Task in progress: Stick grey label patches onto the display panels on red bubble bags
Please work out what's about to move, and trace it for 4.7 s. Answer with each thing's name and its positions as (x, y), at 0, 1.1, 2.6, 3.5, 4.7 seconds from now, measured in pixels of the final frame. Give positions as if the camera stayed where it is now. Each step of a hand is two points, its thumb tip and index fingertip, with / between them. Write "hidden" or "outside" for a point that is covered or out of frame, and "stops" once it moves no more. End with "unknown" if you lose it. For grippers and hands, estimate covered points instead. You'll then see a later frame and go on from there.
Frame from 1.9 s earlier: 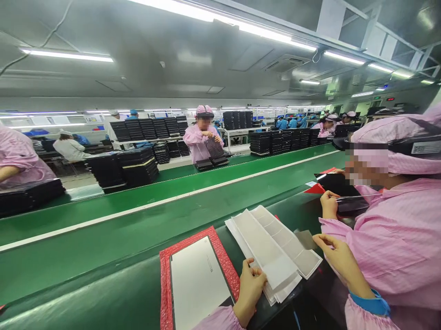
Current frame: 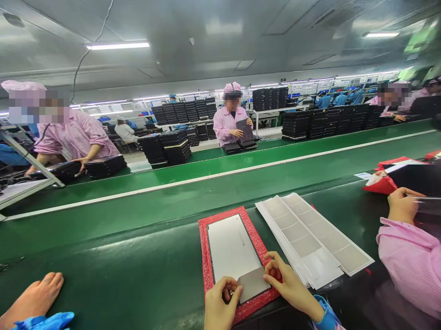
left hand: (244, 284)/(239, 288) (243, 286)/(240, 288) (223, 308)/(233, 288) unknown
right hand: (267, 275)/(265, 261) (266, 275)/(265, 265) (241, 309)/(238, 284) (268, 291)/(266, 277) (271, 289)/(268, 279)

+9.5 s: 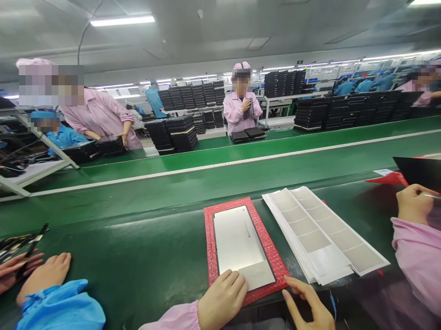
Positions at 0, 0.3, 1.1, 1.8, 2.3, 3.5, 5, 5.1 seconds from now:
grey label patch: (257, 275) (256, 275) (254, 272) (272, 264) (285, 263) (253, 277) stops
left hand: (244, 290)/(244, 291) (243, 287)/(244, 285) (238, 285)/(242, 282) (236, 290)/(237, 275) (247, 291)/(247, 284) (249, 284)/(243, 274) (246, 284)/(239, 258) (247, 285)/(240, 257)
right hand: (287, 295)/(286, 282) (255, 289)/(248, 279) (250, 285)/(242, 287) (281, 266)/(281, 264) (286, 276)/(285, 268) (270, 270)/(270, 257) (274, 275)/(272, 266) (275, 276)/(273, 268)

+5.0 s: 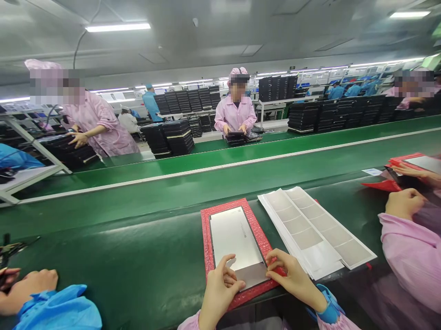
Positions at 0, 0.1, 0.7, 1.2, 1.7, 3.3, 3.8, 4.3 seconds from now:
left hand: (243, 282)/(236, 257) (244, 283)/(236, 257) (242, 285)/(237, 255) (242, 285)/(237, 255) (245, 290)/(242, 268) unknown
right hand: (269, 272)/(267, 263) (270, 273)/(268, 265) (271, 273)/(268, 269) (270, 272)/(268, 270) (274, 274)/(274, 258) (234, 298)/(229, 280) (242, 298)/(237, 277) (247, 312)/(242, 293)

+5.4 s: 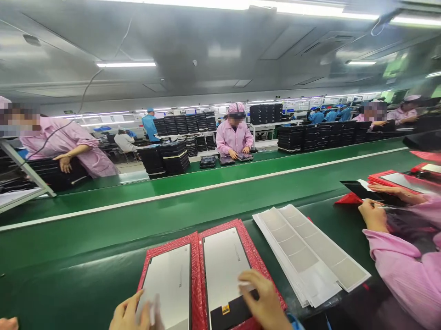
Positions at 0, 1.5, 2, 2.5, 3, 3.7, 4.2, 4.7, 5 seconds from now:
grey label patch: hidden (298, 257) (295, 254) (334, 233) (279, 266) (244, 290) (244, 299) stops
display panel on red bubble bag: (169, 291) (28, 304) stops
white backing sheet of grey labels: (294, 249) (290, 241) (285, 240) (293, 248) (295, 252) stops
left hand: (149, 297)/(146, 290) (301, 255)/(295, 258) (300, 258)/(294, 259) (287, 261)/(280, 249) (277, 275)/(272, 269) (235, 293)/(229, 278) (234, 300)/(226, 284) (237, 308)/(226, 282) (235, 308)/(221, 279)
right hand: (243, 284)/(238, 281) (299, 259)/(292, 264) (296, 256)/(291, 261) (341, 231)/(339, 234) (276, 283)/(272, 280) (260, 284)/(260, 284) (260, 295)/(258, 276) (262, 296)/(261, 281) (262, 298)/(261, 285)

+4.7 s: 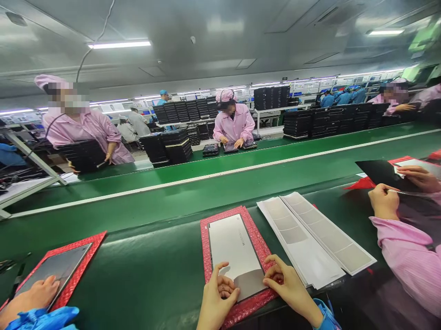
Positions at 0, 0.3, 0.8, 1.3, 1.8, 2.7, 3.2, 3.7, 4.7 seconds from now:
display panel on red bubble bag: (236, 257) (236, 257) (236, 257) (236, 257) (236, 257) (236, 257) (236, 257) (234, 259) (162, 272)
left hand: (242, 288)/(231, 264) (240, 287)/(226, 262) (240, 287)/(226, 262) (239, 289)/(227, 263) (242, 296)/(240, 279) unknown
right hand: (266, 278)/(265, 264) (266, 279)/(265, 267) (266, 279)/(265, 269) (265, 280)/(265, 272) (259, 292)/(256, 269) (253, 299)/(255, 274) (228, 310)/(228, 284) (266, 286)/(265, 262) (286, 241)/(285, 235)

